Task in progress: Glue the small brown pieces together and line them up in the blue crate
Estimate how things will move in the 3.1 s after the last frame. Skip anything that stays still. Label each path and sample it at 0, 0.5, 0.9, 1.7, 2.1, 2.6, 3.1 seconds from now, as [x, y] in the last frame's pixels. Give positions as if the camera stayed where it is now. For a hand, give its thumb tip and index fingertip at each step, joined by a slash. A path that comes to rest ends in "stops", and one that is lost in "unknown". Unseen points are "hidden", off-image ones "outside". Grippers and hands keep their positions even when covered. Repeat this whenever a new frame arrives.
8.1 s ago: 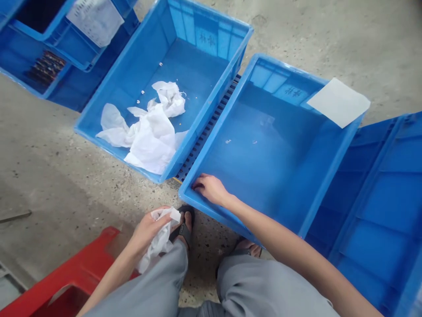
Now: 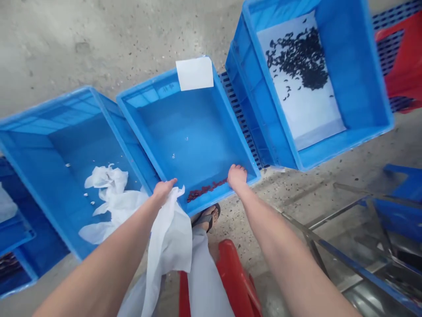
white cloth sheet: [169, 242] [170, 248] [169, 258] hidden hidden hidden hidden
small bunch of brown pieces: [206, 189] [205, 194] [216, 218] hidden hidden hidden hidden
left hand: [173, 179]/[169, 182] [180, 187]/[177, 189] [178, 205]/[174, 215] unknown
right hand: [226, 174]/[231, 168] [208, 191]/[212, 187] [232, 194]/[229, 180] unknown

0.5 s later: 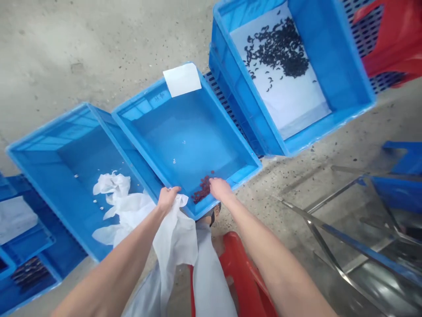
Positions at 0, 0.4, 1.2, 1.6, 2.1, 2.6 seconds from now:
blue crate with white paper label: [187, 143] [178, 136] hidden hidden hidden hidden
small bunch of brown pieces: [203, 189] [209, 207] hidden hidden hidden hidden
left hand: [180, 186]/[178, 188] [176, 201]/[174, 210] unknown
right hand: [207, 187]/[210, 183] [225, 185]/[221, 173] unknown

